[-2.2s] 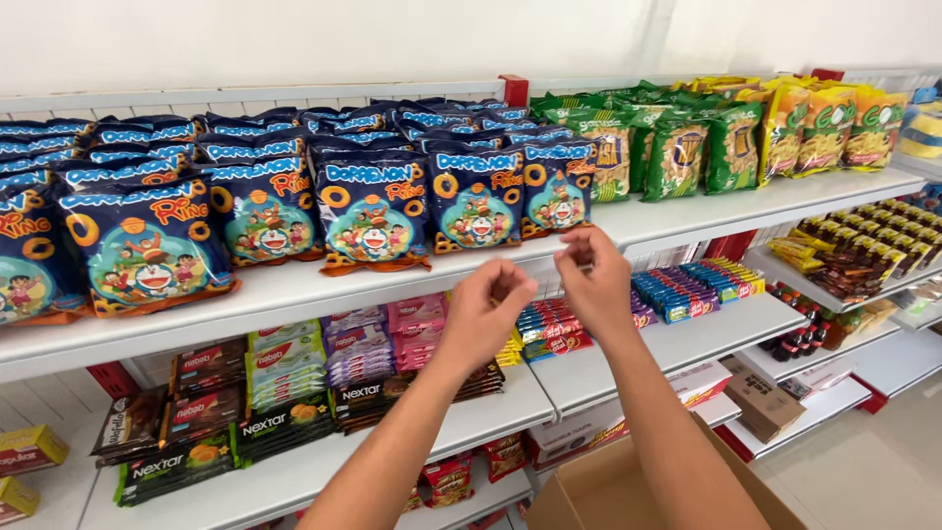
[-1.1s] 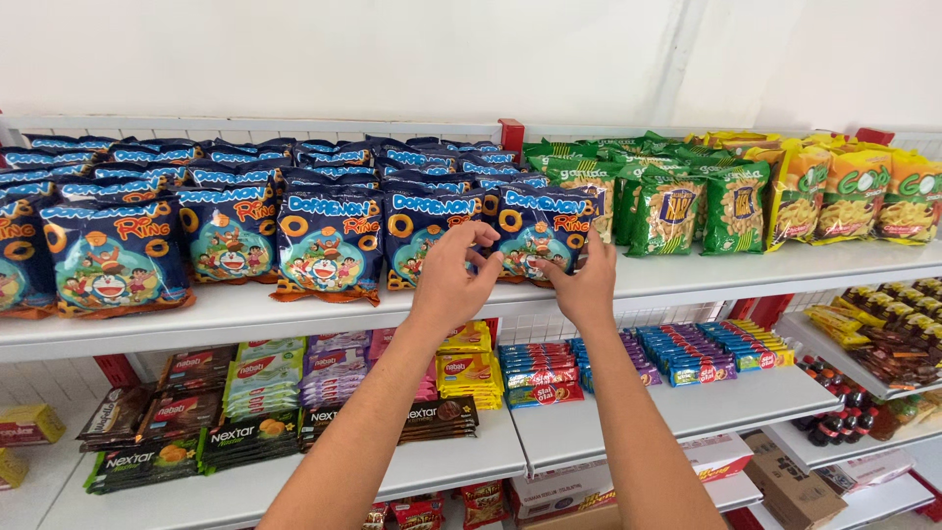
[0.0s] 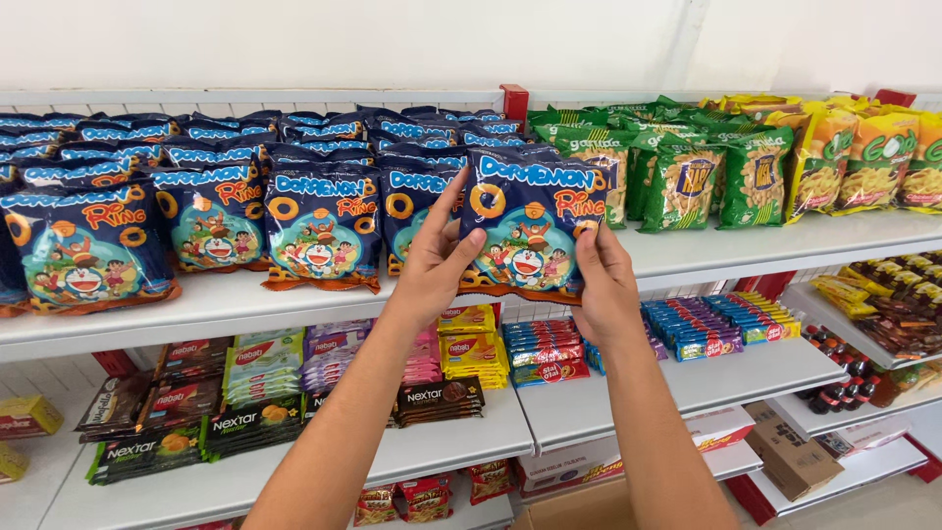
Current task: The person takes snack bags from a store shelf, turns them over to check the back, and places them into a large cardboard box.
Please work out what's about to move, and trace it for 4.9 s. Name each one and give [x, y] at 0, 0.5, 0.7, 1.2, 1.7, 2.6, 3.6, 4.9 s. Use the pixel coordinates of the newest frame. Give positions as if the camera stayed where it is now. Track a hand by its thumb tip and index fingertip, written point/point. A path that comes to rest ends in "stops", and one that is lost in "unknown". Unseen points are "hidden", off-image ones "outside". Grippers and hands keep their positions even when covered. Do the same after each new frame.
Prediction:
blue Doraemon Ring snack bag: [533, 224] [512, 228] [509, 225] [558, 226] [563, 233] [655, 304] [715, 516] outside
left hand: [484, 234]/[466, 171] [438, 222]/[440, 173] [438, 222]/[436, 172] [493, 253]/[487, 195] [528, 268]/[506, 201] [627, 364]/[610, 267] [710, 497]/[709, 459] outside
right hand: [589, 230]/[569, 209] [592, 235]/[558, 222] [585, 228]/[559, 217] [533, 260]/[556, 223] [585, 251]/[588, 225] [625, 328]/[665, 299] [736, 522]/[747, 517] outside

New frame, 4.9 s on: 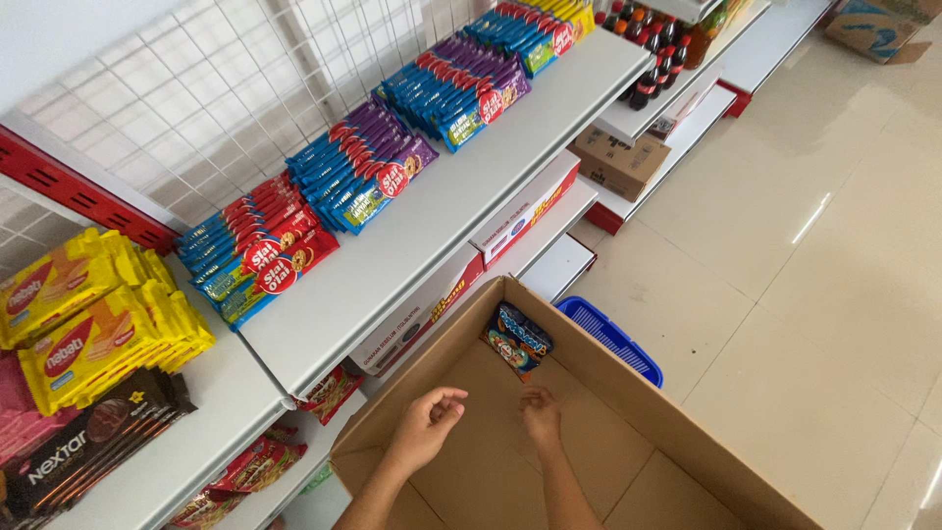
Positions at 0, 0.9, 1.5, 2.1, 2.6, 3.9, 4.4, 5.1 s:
left hand: [460, 409]/[468, 398] outside unknown
right hand: [528, 408]/[521, 392] outside unknown

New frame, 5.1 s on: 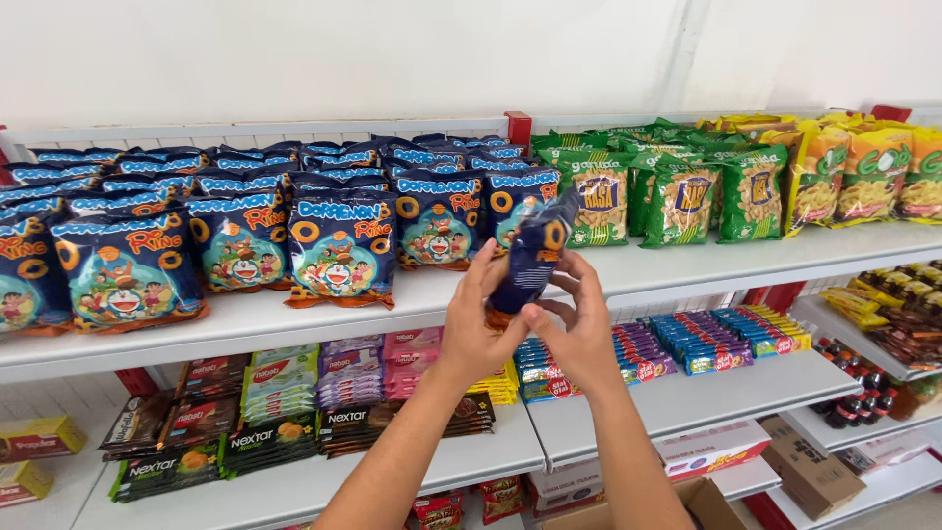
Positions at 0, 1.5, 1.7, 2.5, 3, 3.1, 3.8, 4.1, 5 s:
blue Doraemon Ring snack bag: [533, 256] [749, 505] outside outside outside outside outside outside hidden
blue Doraemon Ring snack bag: [517, 200] [517, 200] [517, 200] [517, 200] [517, 200] [517, 200] [517, 200] [517, 200] [544, 204]
left hand: [540, 311]/[495, 241] [706, 475]/[705, 452] [678, 494]/[683, 487] [640, 529]/[645, 529] outside outside [630, 428]/[637, 420] [551, 337]/[558, 325] [527, 241]/[506, 202]
right hand: [522, 305]/[557, 251] [747, 529]/[766, 528] outside outside outside outside [649, 388]/[650, 381] [599, 291]/[602, 276] [529, 229]/[567, 193]

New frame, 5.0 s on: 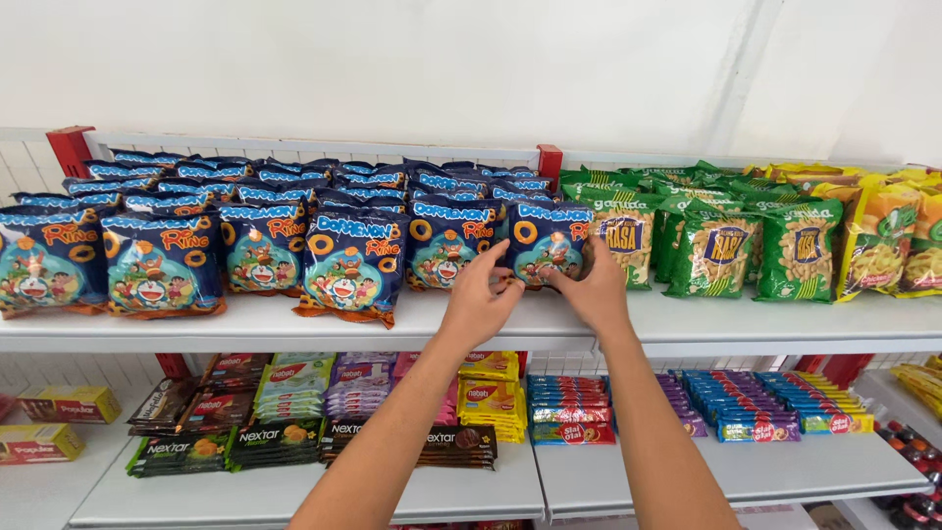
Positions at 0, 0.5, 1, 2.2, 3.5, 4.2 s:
blue Doraemon Ring snack bag: [549, 246] [532, 260] [527, 276] [529, 257] [544, 286] [665, 389]
left hand: [522, 284]/[507, 240] [507, 275]/[503, 238] [486, 289]/[495, 255] [512, 294]/[497, 249] [494, 314]/[487, 249] [642, 390]/[638, 327]
right hand: [531, 270]/[579, 236] [560, 285]/[584, 238] [574, 286]/[571, 256] [516, 310]/[561, 254] [544, 331]/[563, 285] [669, 391]/[655, 374]

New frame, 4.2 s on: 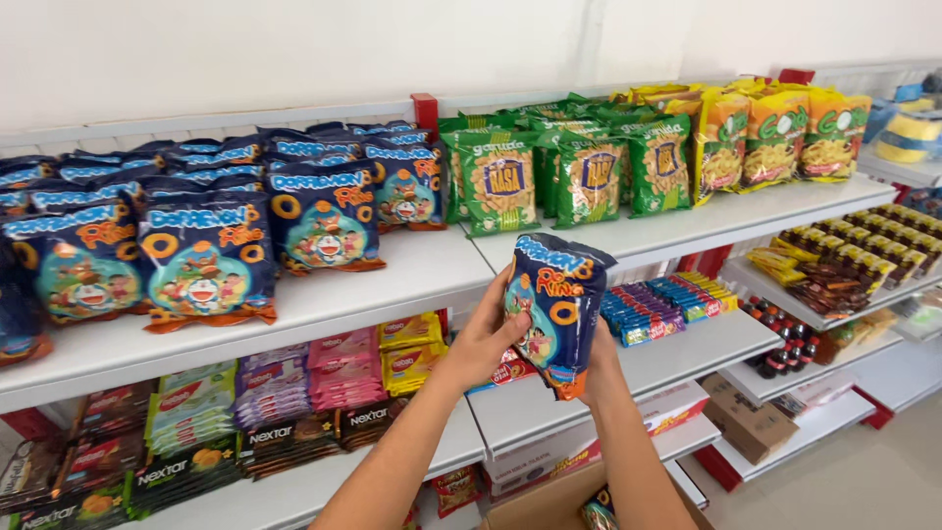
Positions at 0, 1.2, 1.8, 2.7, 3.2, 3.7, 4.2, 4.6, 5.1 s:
blue Doraemon Ring snack bag: [555, 311] outside outside stops
blue Doraemon Ring snack bag: [327, 218] [327, 218] [327, 218] [327, 218] [327, 218] [327, 218] [327, 218] [374, 208] [397, 207]
left hand: [532, 316]/[522, 259] [586, 508]/[588, 502] outside outside [501, 465]/[511, 460] [332, 345]/[339, 334] [256, 312]/[261, 298] [285, 295]/[287, 279] [366, 224]/[340, 196]
right hand: [561, 311]/[548, 299] outside outside outside [549, 415]/[548, 410] [404, 274]/[411, 243] [354, 244]/[397, 194] [368, 242]/[412, 193] [416, 230]/[436, 194]

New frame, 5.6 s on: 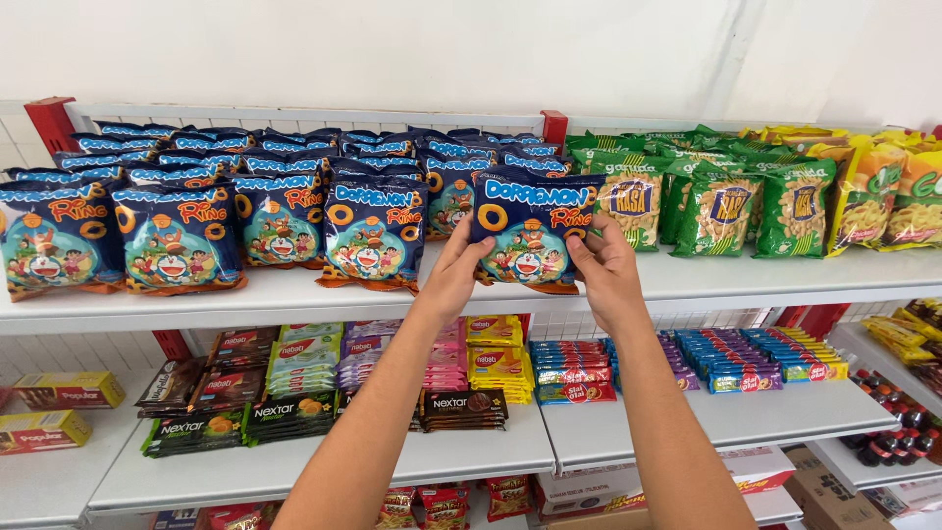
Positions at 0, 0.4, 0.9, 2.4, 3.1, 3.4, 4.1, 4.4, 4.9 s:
blue Doraemon Ring snack bag: [533, 230] [523, 227] [554, 215] [620, 261] [773, 435] [767, 494] outside outside outside
left hand: [488, 243]/[491, 213] [485, 233]/[482, 206] [511, 251]/[517, 209] [600, 334]/[592, 261] [717, 437]/[713, 386] [701, 483]/[691, 446] outside/[624, 529] outside outside
right hand: [572, 235]/[572, 221] [565, 243]/[574, 220] [545, 248]/[560, 225] [589, 310]/[641, 266] [755, 486]/[773, 458] outside/[751, 527] outside outside outside

